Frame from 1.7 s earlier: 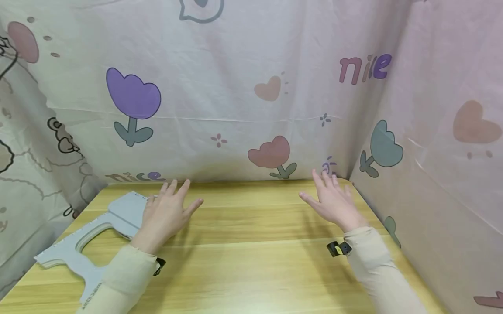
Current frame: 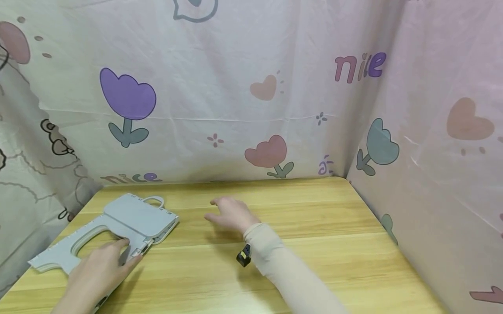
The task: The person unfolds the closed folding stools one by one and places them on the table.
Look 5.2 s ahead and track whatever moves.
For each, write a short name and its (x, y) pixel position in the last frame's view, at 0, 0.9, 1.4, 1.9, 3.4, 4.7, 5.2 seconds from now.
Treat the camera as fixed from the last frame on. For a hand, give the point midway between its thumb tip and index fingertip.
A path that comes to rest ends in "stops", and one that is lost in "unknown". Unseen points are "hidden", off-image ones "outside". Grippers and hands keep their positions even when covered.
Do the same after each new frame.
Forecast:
light gray folding stool: (114, 231) (114, 231) (117, 232) (131, 231) (191, 233) (236, 228) (245, 219)
left hand: (128, 253) (119, 266) (122, 268) (134, 268) (190, 266) (232, 269) (239, 259)
right hand: (200, 210) (168, 227) (168, 230) (176, 229) (228, 234) (271, 234) (282, 219)

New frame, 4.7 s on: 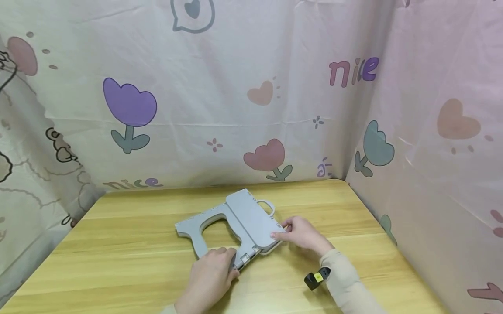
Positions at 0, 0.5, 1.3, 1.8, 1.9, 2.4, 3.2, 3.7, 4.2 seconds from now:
light gray folding stool: (234, 229) (242, 219) (248, 214) (248, 213) (248, 212) (246, 210) (243, 207) stops
left hand: (232, 270) (239, 260) (240, 257) (239, 253) (239, 252) (241, 248) stops
right hand: (270, 236) (280, 220) (280, 209) (274, 206) (272, 205) (258, 200) (238, 198) (238, 211) (237, 240)

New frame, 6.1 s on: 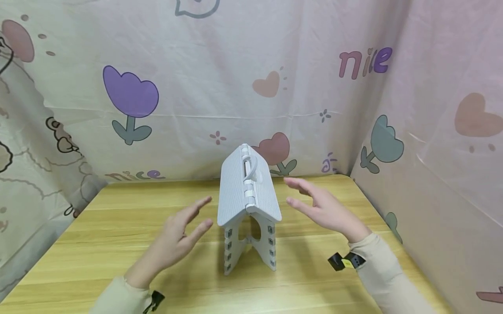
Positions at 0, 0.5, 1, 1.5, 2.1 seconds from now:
left hand: (205, 210) (224, 183) (230, 183) stops
right hand: (280, 191) (253, 172) (251, 175) stops

